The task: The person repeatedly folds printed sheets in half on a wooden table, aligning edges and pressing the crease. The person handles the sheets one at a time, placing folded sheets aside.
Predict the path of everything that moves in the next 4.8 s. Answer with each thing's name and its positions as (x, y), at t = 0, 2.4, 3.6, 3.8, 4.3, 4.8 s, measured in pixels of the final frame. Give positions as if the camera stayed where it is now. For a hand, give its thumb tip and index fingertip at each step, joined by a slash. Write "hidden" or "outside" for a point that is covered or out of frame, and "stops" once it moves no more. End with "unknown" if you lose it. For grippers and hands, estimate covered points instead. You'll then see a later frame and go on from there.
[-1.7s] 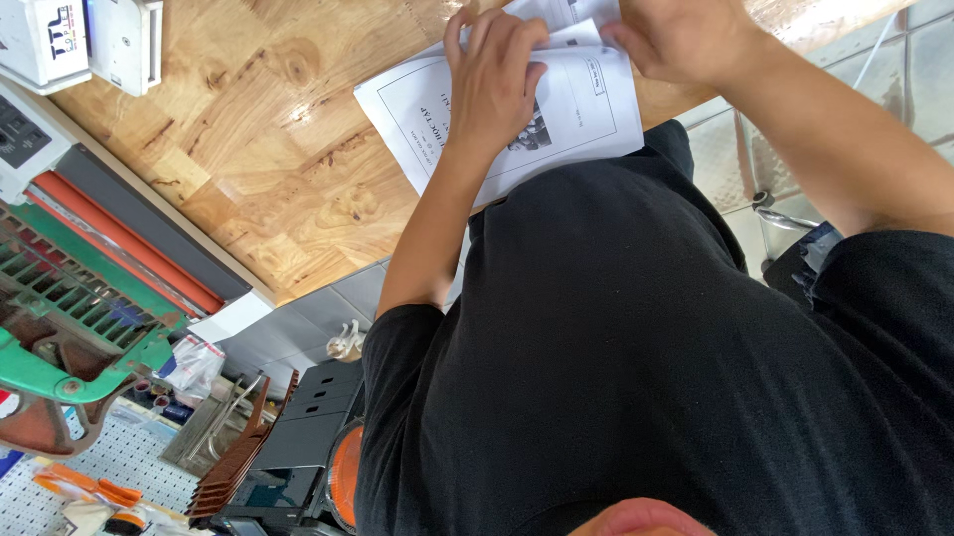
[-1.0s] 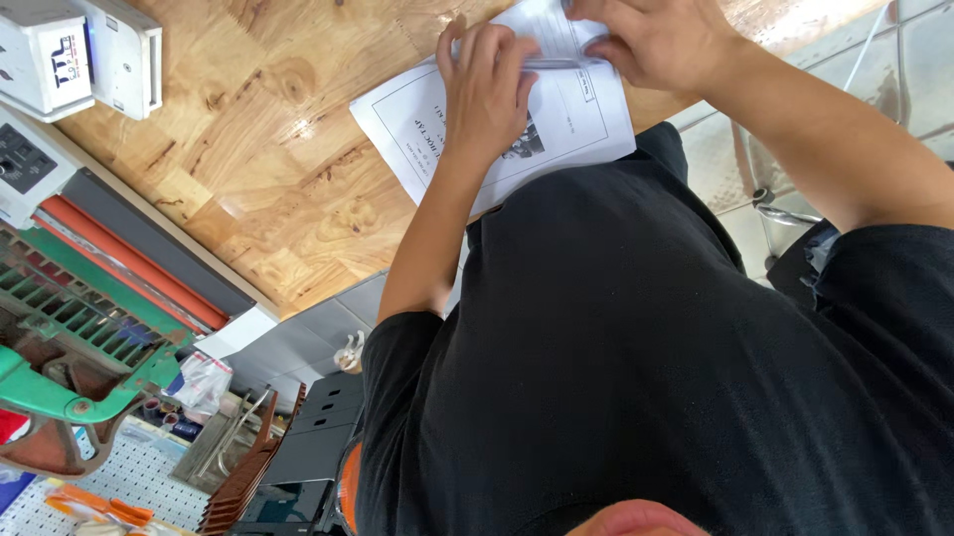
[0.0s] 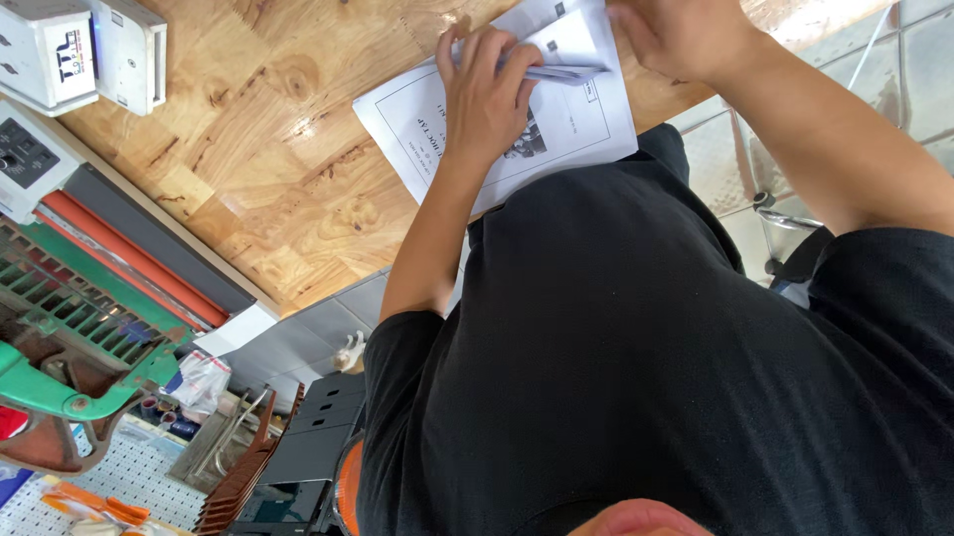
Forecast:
set of printed sheets with photo cover: (507, 122) (257, 178) (142, 143) (171, 150) (185, 128) (65, 166)
left hand: (538, 75)/(534, 60) (225, 228)/(200, 218) (248, 129)/(155, 133) (262, 125)/(161, 130) (267, 127)/(182, 130) (90, 212)/(19, 165)

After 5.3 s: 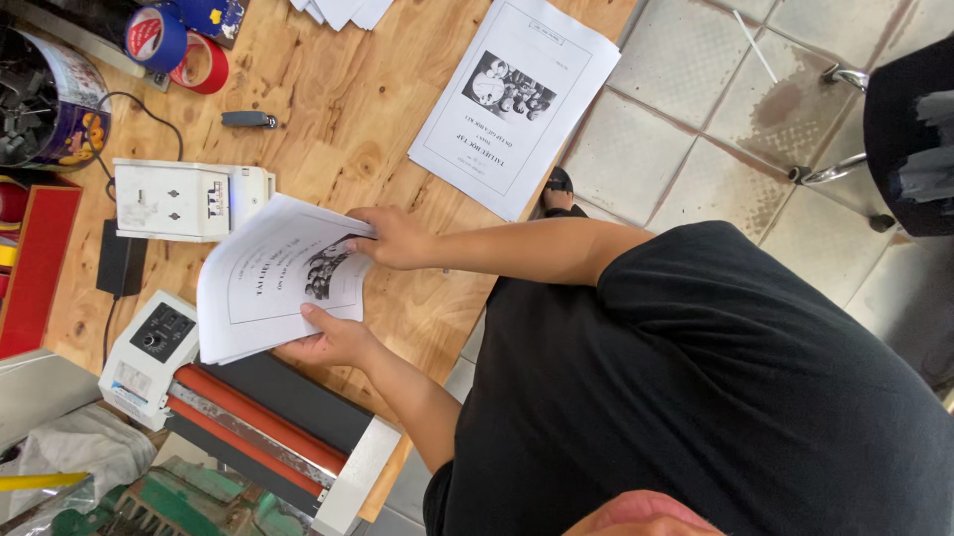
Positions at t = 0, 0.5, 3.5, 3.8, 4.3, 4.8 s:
set of printed sheets with photo cover: (286, 275) (354, 258) (384, 312) (412, 297) (427, 292) (433, 285)
left hand: (301, 304)/(263, 319) (354, 295)/(309, 315) (398, 345)/(308, 383) (365, 348)/(352, 340) (393, 347)/(379, 344) (408, 346)/(386, 346)
right hand: (350, 247)/(344, 222) (374, 233)/(379, 192) unknown

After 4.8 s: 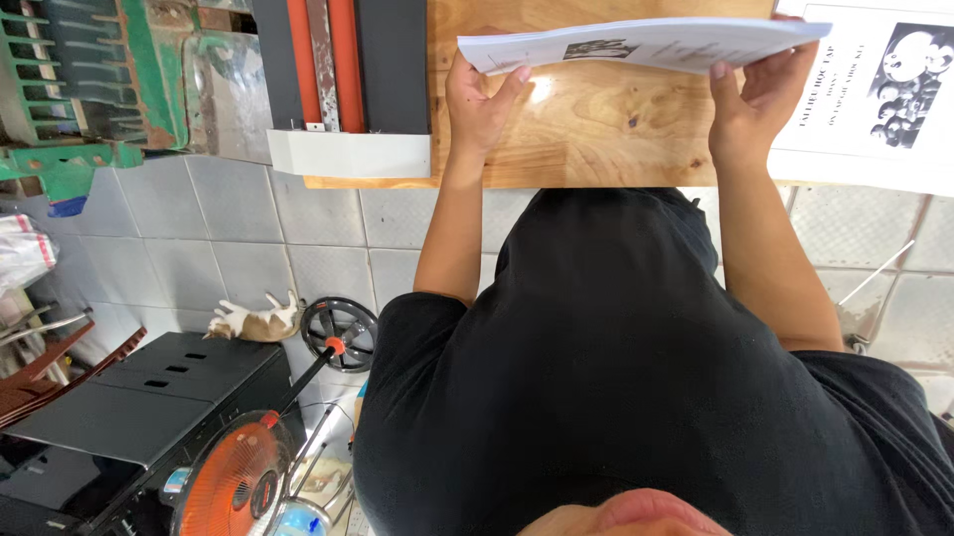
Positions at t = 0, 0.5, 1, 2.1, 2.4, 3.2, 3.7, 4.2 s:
set of printed sheets with photo cover: (634, 43) (635, 47) (651, 39) (621, 39) (627, 45) (639, 51) (645, 38) (615, 37)
left hand: (527, 71)/(507, 42) (485, 46)/(498, 34) (497, 36)/(510, 2) (515, 67)/(493, 45) (513, 73)/(500, 56) (518, 75)/(505, 55) (525, 70)/(516, 55) (520, 65)/(505, 41)
right hand: (713, 70)/(770, 26) (725, 65)/(781, 26) (737, 54)/(775, 15) (732, 48)/(745, 22) (733, 54)/(769, 15) (737, 62)/(775, 19) (747, 52)/(763, 26) (739, 45)/(753, 27)

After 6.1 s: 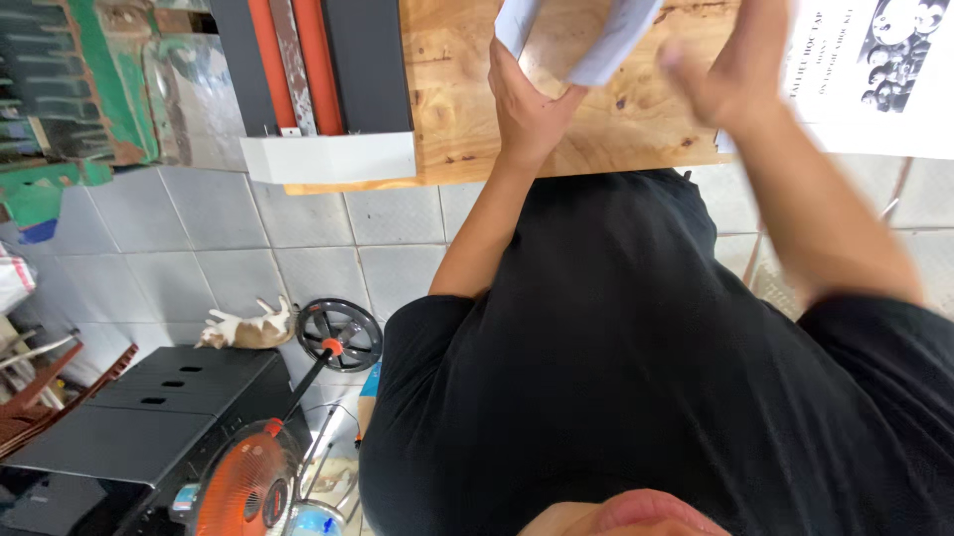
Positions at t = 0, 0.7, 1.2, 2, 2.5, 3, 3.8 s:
set of printed sheets with photo cover: (596, 22) outside outside hidden hidden hidden hidden
set of printed sheets with photo cover: (879, 63) (879, 63) (879, 63) (879, 63) outside outside outside
left hand: (595, 76)/(511, 17) (485, 21)/outside outside unknown
right hand: (650, 82)/outside (706, 13)/outside outside unknown

